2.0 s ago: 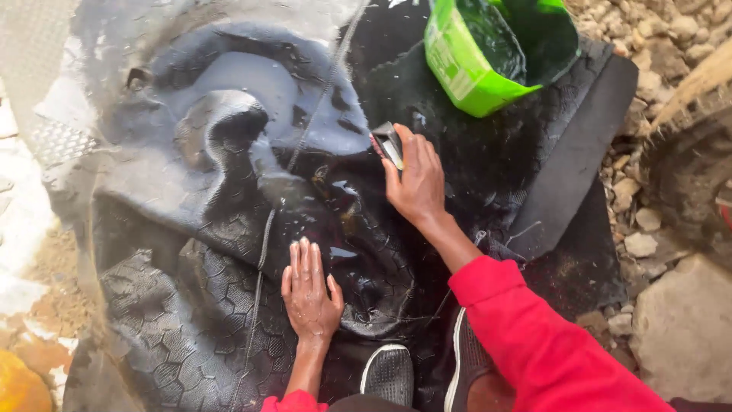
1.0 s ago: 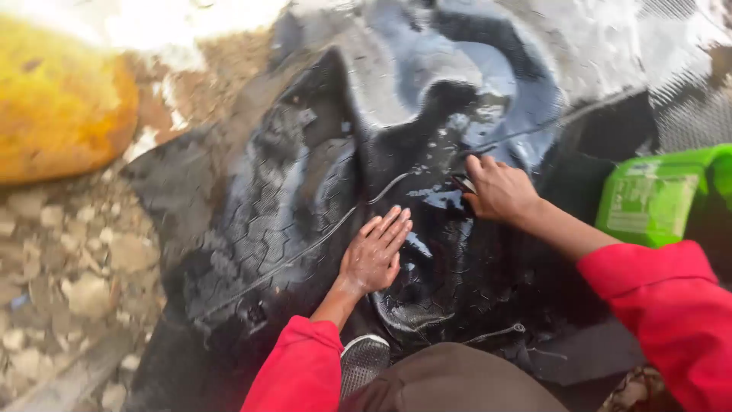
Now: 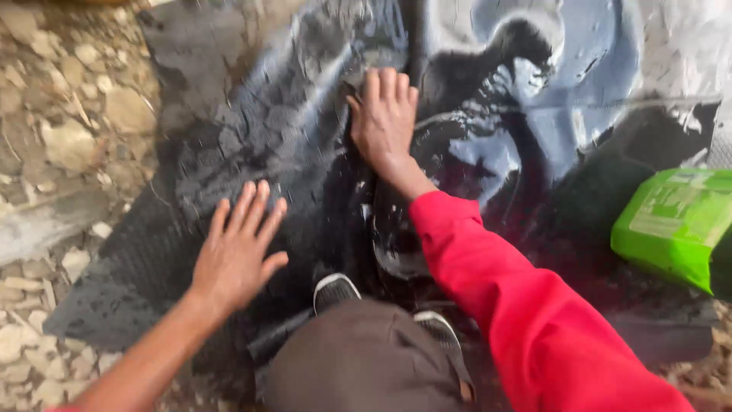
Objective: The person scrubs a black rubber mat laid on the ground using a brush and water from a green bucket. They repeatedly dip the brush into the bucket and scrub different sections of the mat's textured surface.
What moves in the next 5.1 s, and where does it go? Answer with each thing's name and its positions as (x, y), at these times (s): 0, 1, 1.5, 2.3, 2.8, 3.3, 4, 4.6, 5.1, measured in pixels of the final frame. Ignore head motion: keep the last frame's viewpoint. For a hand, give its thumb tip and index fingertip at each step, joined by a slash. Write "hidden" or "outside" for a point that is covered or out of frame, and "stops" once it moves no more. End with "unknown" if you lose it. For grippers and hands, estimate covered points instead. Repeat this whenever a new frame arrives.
scrub brush with red bristles: (360, 97) (334, 253) hidden hidden outside (499, 257) (493, 247) stops
left hand: (284, 252)/(282, 197) (252, 232)/(287, 190) (274, 301)/(288, 283) (240, 261)/(254, 239) (333, 241)/(346, 227) (477, 215)/(488, 180) (451, 220)/(449, 180) (455, 217)/(449, 175) (450, 222)/(446, 180)
right hand: (352, 103)/(375, 79) (337, 262)/(340, 239) (299, 148)/(309, 138) (713, 256)/(726, 212) (672, 260)/(658, 231) (490, 261)/(509, 233) (508, 252)/(544, 248) (516, 244)/(552, 241) (510, 251)/(551, 243)

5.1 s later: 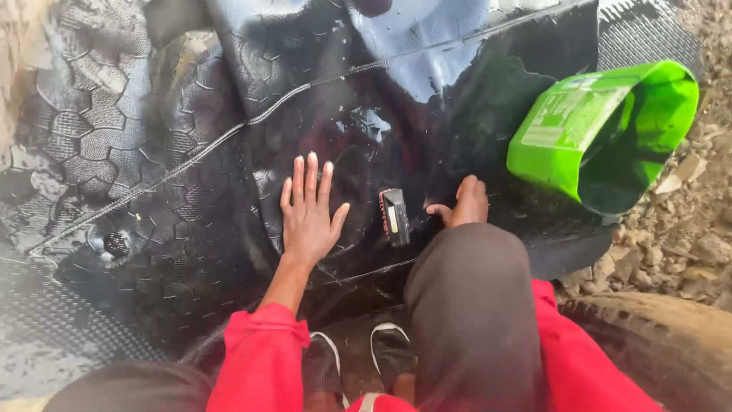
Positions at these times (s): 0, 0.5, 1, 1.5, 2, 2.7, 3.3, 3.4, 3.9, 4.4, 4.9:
scrub brush with red bristles: (393, 217) (393, 217) (393, 217) (393, 217) (393, 217) (393, 217) (381, 222) (387, 169) (290, 268) (254, 248) (278, 327)
green plastic bucket: (603, 137) (603, 137) (604, 129) (421, 285) (543, 150) (560, 219) (530, 228) stops
left hand: (347, 204)/(328, 165) (341, 205)/(336, 163) (259, 242)/(266, 206) (273, 250)/(250, 219) (244, 294)/(220, 271) (231, 268)/(212, 240) (249, 249)/(246, 197) (249, 247)/(249, 194) (244, 264)/(239, 232) (239, 284)/(247, 271) (247, 290)/(247, 270)
right hand: (425, 210)/(460, 196) (461, 200)/(475, 192) (565, 176)/(568, 200) (428, 345)/(461, 348) (610, 241)/(600, 236) (540, 268)/(550, 262) (381, 223)/(380, 213) (381, 180)/(379, 167) (287, 274)/(267, 266) (262, 257)/(239, 243) (286, 343)/(275, 343)

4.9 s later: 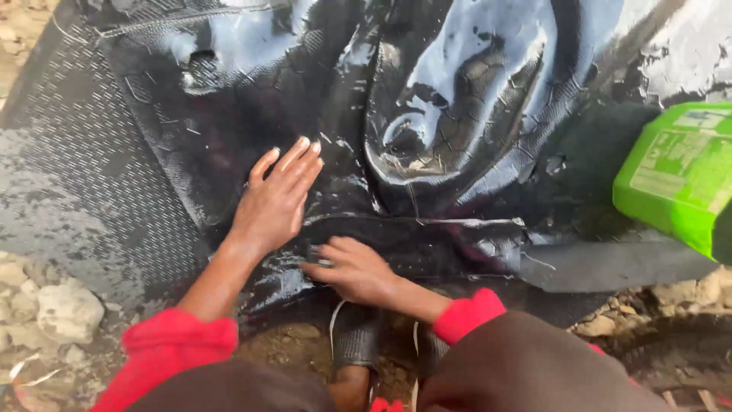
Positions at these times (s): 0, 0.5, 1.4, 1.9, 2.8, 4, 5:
scrub brush with red bristles: (320, 259) (350, 262) (319, 230) (449, 221) (382, 246) (323, 210) (311, 222)
left hand: (311, 189)/(323, 159) (298, 194)/(312, 166) (296, 197)/(312, 167) (295, 196)/(311, 167) (387, 263)/(369, 242) (333, 215)/(349, 203) (313, 229)/(330, 217)
right hand: (331, 275)/(317, 272) (355, 282)/(336, 275) (337, 253)/(316, 245) (433, 230)/(427, 219) (401, 283)/(394, 259) (477, 201)/(487, 176) (478, 201)/(487, 178)

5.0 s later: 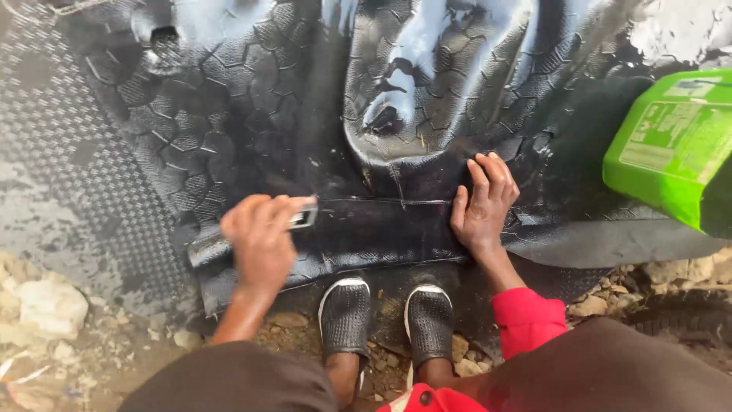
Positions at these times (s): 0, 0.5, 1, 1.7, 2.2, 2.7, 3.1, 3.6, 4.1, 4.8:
scrub brush with red bristles: (292, 216) (290, 214) (330, 208) (334, 193) (342, 221) (325, 213) (328, 208) (325, 210) (326, 203) (324, 192)
left hand: (291, 222)/(308, 209) (294, 215)/(305, 204) (322, 216)/(338, 202) (324, 200)/(338, 193) (347, 229)/(345, 210) (335, 220)/(317, 199) (338, 217)/(319, 193) (339, 215)/(319, 193) (340, 210)/(317, 191) (330, 192)/(320, 163)

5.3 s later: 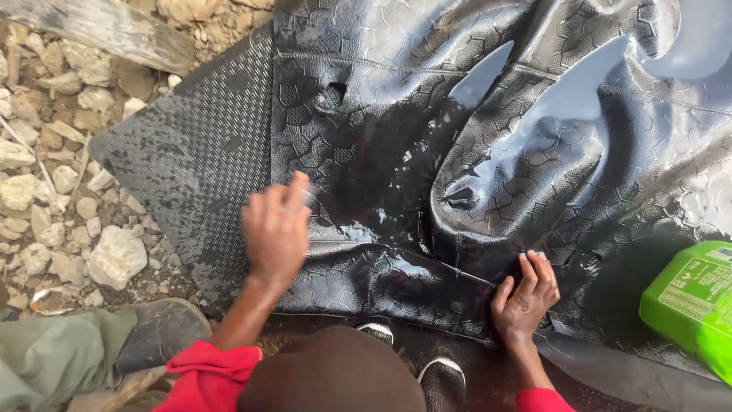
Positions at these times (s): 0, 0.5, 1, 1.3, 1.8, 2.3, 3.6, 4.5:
scrub brush with red bristles: (297, 200) (277, 195) (311, 207) (303, 163) (306, 134) (286, 224) (316, 202) (322, 205)
left hand: (309, 205)/(305, 176) (286, 196)/(269, 165) (318, 218)/(309, 188) (318, 169)/(297, 140) (315, 142)/(289, 125) (304, 215)/(282, 199) (331, 210)/(311, 188) (333, 213)/(314, 191)

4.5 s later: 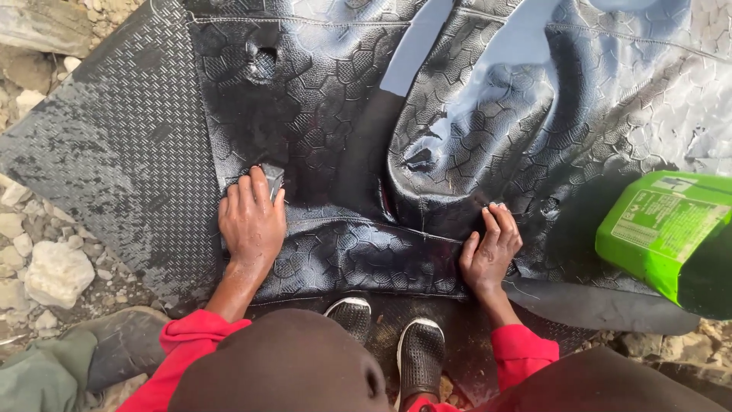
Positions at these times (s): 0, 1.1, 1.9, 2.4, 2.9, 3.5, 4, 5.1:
scrub brush with red bristles: (269, 183) (405, 33) (276, 158) (361, 149) (358, 240) (505, 216) (392, 51) (413, 173)
left hand: (282, 189)/(256, 169) (406, 58)/(407, 16) (290, 171)/(274, 137) (368, 165)/(357, 132) (368, 248)/(352, 220) (374, 180)/(378, 166) (343, 184)/(339, 152) (388, 140)/(390, 104)
right hand: (474, 231)/(483, 210) (477, 234)/(484, 210) (471, 233)/(481, 209) (470, 233)/(482, 208) (471, 232)/(484, 209) (489, 229)/(504, 213) (425, 55)/(400, 33) (405, 189)/(418, 176)

